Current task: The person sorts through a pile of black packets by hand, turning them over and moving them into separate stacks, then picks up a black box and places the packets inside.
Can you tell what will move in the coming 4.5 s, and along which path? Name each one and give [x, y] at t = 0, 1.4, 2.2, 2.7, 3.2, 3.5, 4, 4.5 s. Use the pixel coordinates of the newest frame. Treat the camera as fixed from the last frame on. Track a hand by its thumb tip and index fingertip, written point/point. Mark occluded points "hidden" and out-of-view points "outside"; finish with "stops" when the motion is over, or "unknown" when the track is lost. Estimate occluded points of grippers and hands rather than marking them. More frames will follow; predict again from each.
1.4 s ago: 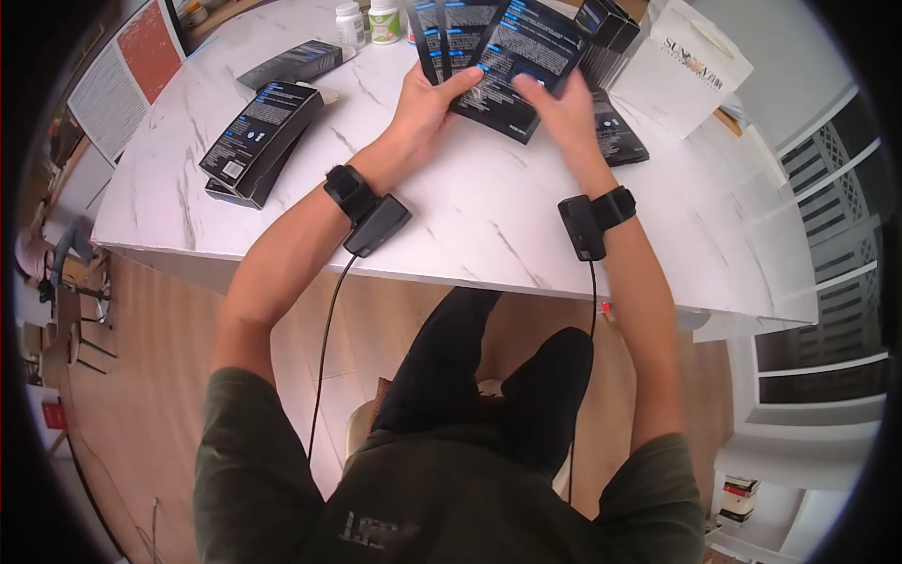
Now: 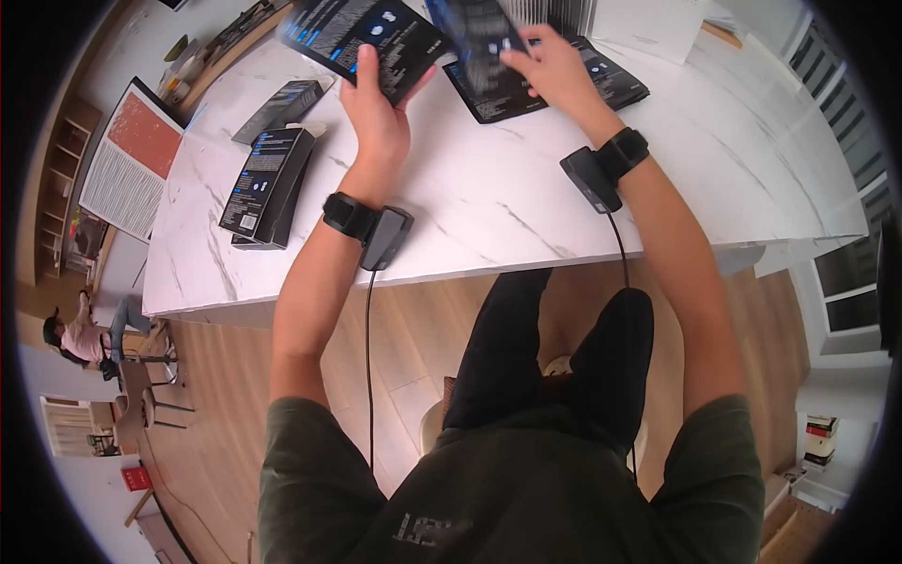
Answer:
stack of black packets: [364, 35] [433, 54] [452, 59] [404, 43] [382, 41] [395, 42] [365, 43] [447, 52]
black packet: [482, 42] [490, 104] [490, 104] [490, 104] hidden hidden hidden hidden
black packet: hidden hidden hidden hidden [492, 55] [500, 88] hidden hidden
left hand: [369, 48]/[380, 38] [412, 49]/[428, 44] [416, 53]/[433, 48] [405, 51]/[399, 40] [367, 47]/[386, 37] [393, 50]/[391, 40] [353, 48]/[369, 39] [426, 54]/[436, 59]
right hand: [502, 64]/[522, 43] [464, 72]/[488, 67] [471, 65]/[504, 54] [489, 51]/[513, 27] [493, 56]/[523, 46] [497, 48]/[521, 27] [496, 66]/[530, 46] [476, 60]/[499, 56]

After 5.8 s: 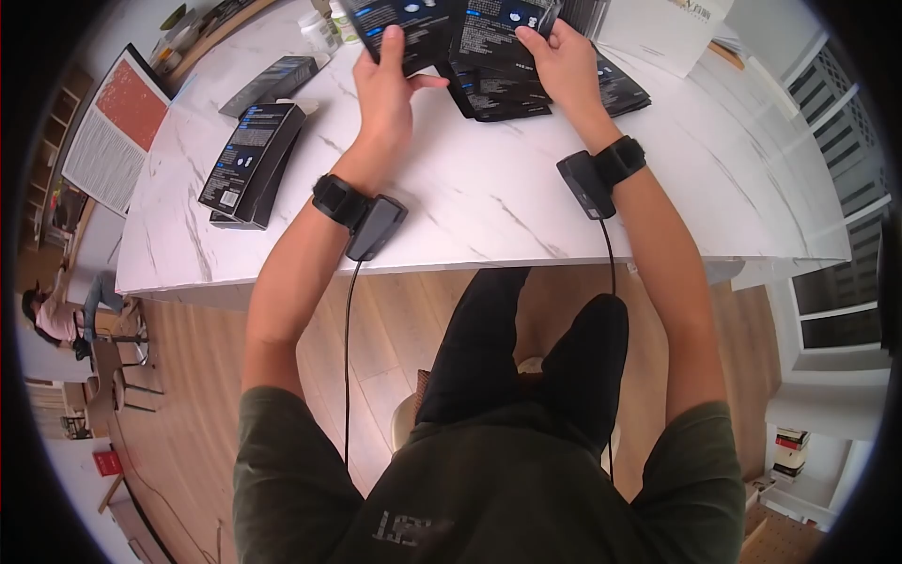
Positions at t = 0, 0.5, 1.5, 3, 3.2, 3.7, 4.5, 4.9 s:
stack of black packets: [402, 28] [471, 37] [404, 25] [490, 69] [495, 61] [491, 51] [477, 61] [465, 64]
black packet: hidden [495, 37] [514, 47] hidden hidden hidden hidden hidden
left hand: [399, 27]/[417, 24] [429, 34]/[447, 37] [374, 26]/[408, 20] [453, 73]/[439, 56] [461, 78]/[442, 48] [478, 73]/[463, 44] [439, 40]/[430, 26] [340, 57]/[315, 33]
right hand: [515, 34]/[529, 39] [511, 33]/[535, 51] [515, 59]/[548, 45] [511, 66]/[535, 38] [508, 57]/[522, 40] [508, 33]/[519, 10] [477, 72]/[482, 50] [466, 89]/[470, 64]

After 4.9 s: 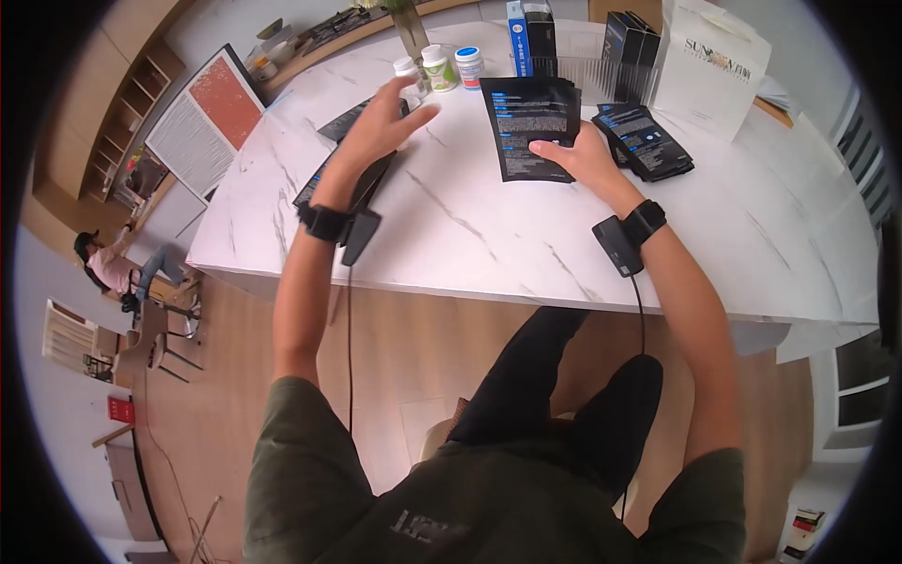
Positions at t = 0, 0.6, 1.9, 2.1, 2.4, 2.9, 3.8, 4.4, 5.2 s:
stack of black packets: [533, 127] [581, 86] [591, 74] [582, 67] hidden hidden hidden hidden hidden
black cardboard box: [342, 172] [433, 133] [522, 173] [532, 151] [561, 147] [553, 152] [552, 160] [542, 151] outside
left hand: [433, 109]/[411, 83] [432, 176]/[419, 98] [534, 166]/[506, 95] [539, 139]/[507, 74] [544, 136]/[505, 69] [517, 107]/[517, 74] [519, 138]/[538, 109] [514, 123]/[519, 96] [482, 101]/[499, 87]
right hand: [532, 148]/[538, 127] [581, 97]/[576, 85] [593, 101]/[587, 83] [581, 105]/[577, 82] [581, 100]/[597, 57] [574, 100]/[575, 70] [583, 103]/[562, 97] [569, 129]/[552, 85] outside

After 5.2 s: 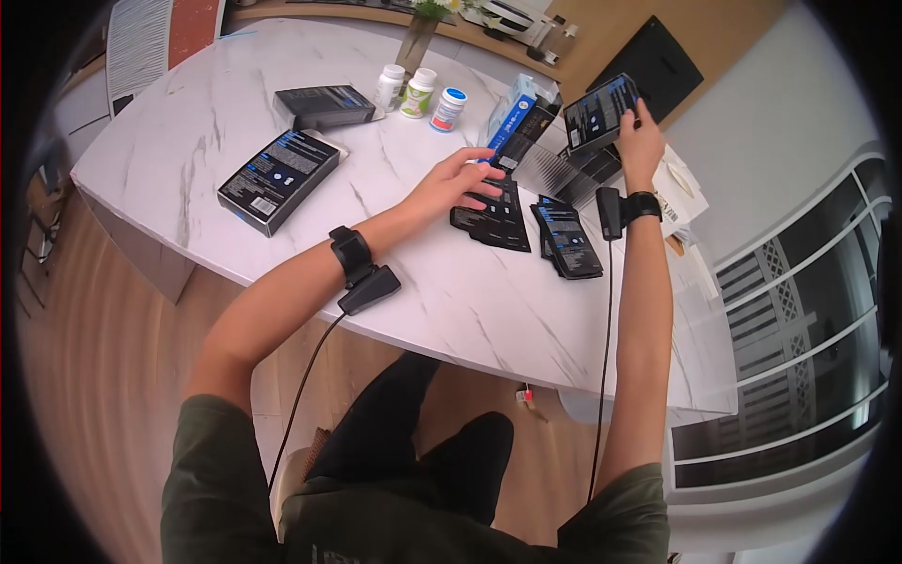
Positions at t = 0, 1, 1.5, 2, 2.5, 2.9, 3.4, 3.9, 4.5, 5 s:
black cardboard box: [600, 116] [583, 162] stops
stack of black packets: [490, 214] [483, 211] [530, 184] [524, 176] [522, 172] [522, 173] [521, 172] [519, 173] [527, 174] [529, 175]
left hand: [484, 164]/[495, 155] [474, 179]/[468, 172] [497, 196]/[495, 204] [488, 184]/[493, 187] [484, 175]/[488, 178] [485, 176]/[489, 177] [483, 173]/[487, 175] [478, 163]/[484, 170] stops
right hand: [630, 113]/[639, 103] [490, 200]/[518, 188] [530, 185]/[533, 172] [525, 187]/[533, 178] [529, 187]/[535, 178] [531, 186]/[534, 182] [526, 188]/[529, 184] [528, 187]/[531, 183] [537, 185]/[538, 182] [548, 184]/[549, 183]

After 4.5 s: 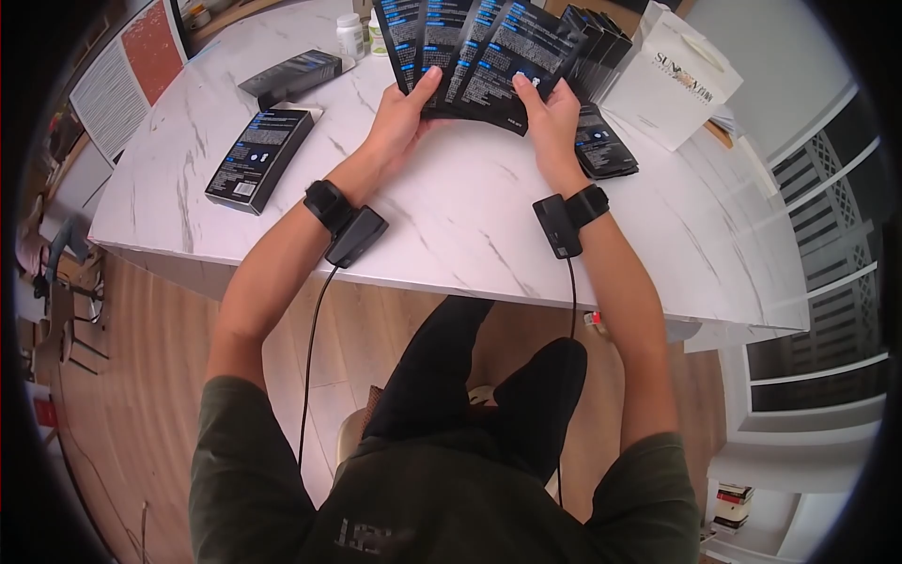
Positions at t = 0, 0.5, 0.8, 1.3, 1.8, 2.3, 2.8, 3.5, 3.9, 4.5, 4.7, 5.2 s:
stack of black packets: [476, 59] [479, 59] [483, 55] [485, 53] [483, 54] [485, 55] [484, 54] [478, 57] [464, 59] [478, 73] [471, 68] [428, 52]
small bunch of black packets: [603, 144] [603, 144] [603, 144] [603, 144] [603, 144] [603, 144] [603, 144] [603, 144] [603, 144] [585, 132] [584, 128] [584, 89]
left hand: [436, 68]/[454, 76] [432, 68]/[454, 77] [431, 66]/[454, 73] [428, 63]/[454, 71] [428, 62]/[454, 71] [435, 66]/[456, 73] [451, 77]/[461, 78] [460, 92]/[462, 83] [453, 91]/[452, 84] [457, 101]/[460, 94] [453, 98]/[456, 91] [430, 82]/[431, 75]
right hand: [519, 77]/[522, 74] [532, 72]/[535, 72] [542, 70]/[545, 70] [547, 70]/[548, 68] [544, 69]/[545, 68] [542, 70]/[544, 69] [535, 72]/[538, 69] [517, 78]/[518, 76] [538, 74]/[542, 78] [572, 124]/[601, 102] [590, 114]/[612, 93] [611, 73]/[607, 64]

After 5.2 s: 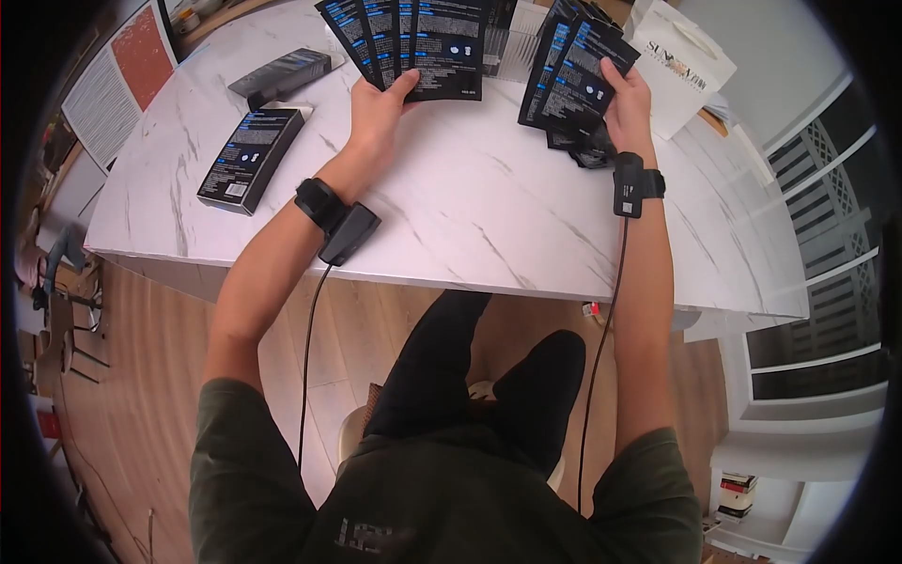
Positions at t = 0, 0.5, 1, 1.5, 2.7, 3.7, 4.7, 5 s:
stack of black packets: [416, 45] [432, 49] [439, 53] [434, 50] [433, 50] [473, 98] [461, 92] [456, 87]
small bunch of black packets: [575, 78] [526, 90] [528, 86] [528, 85] [532, 85] hidden hidden hidden
left hand: [419, 75]/[420, 69] [435, 81]/[436, 73] [447, 88]/[447, 79] [446, 85]/[446, 77] [444, 85]/[447, 78] [474, 108]/[470, 96] [463, 99]/[460, 83] [461, 110]/[461, 108]
right hand: [603, 61]/[598, 53] [551, 66]/[548, 59] [558, 65]/[557, 59] [560, 64]/[561, 58] [564, 65]/[563, 58] [487, 86]/[497, 60] [470, 109]/[481, 70] [480, 110]/[488, 69]

